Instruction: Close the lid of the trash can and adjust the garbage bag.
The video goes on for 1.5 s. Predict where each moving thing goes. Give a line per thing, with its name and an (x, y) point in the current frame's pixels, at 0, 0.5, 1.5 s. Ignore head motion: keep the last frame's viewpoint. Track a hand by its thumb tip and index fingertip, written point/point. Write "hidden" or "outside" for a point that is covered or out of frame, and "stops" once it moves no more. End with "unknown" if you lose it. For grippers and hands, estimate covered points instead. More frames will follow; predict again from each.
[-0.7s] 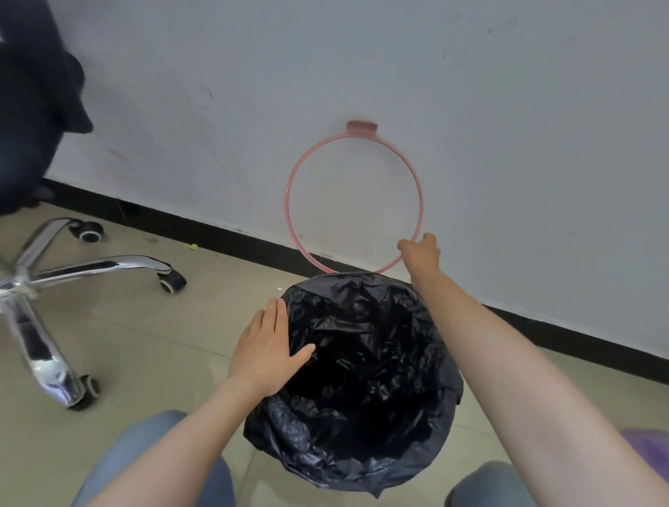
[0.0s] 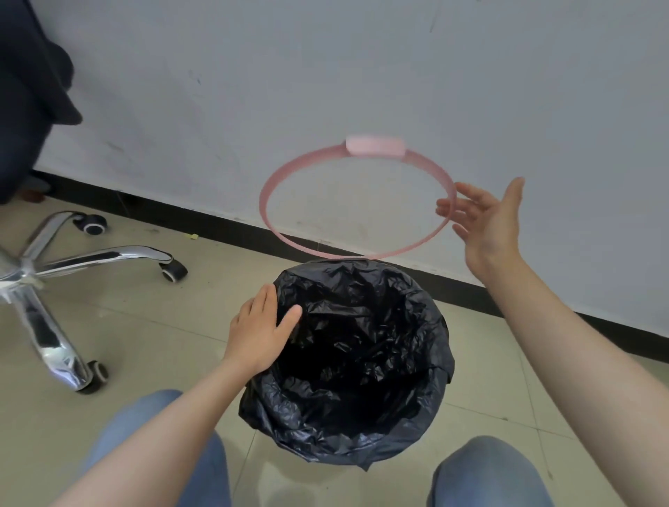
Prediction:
pink ring lid: (358, 201) (362, 351) (344, 279)
pink trash can lined with black bag: (348, 362) (357, 368) (343, 299)
left hand: (295, 303)/(275, 287) (253, 289)/(275, 301) (314, 332)/(301, 290)
right hand: (518, 180)/(450, 188) (370, 462)/(372, 422) (362, 287)/(360, 262)

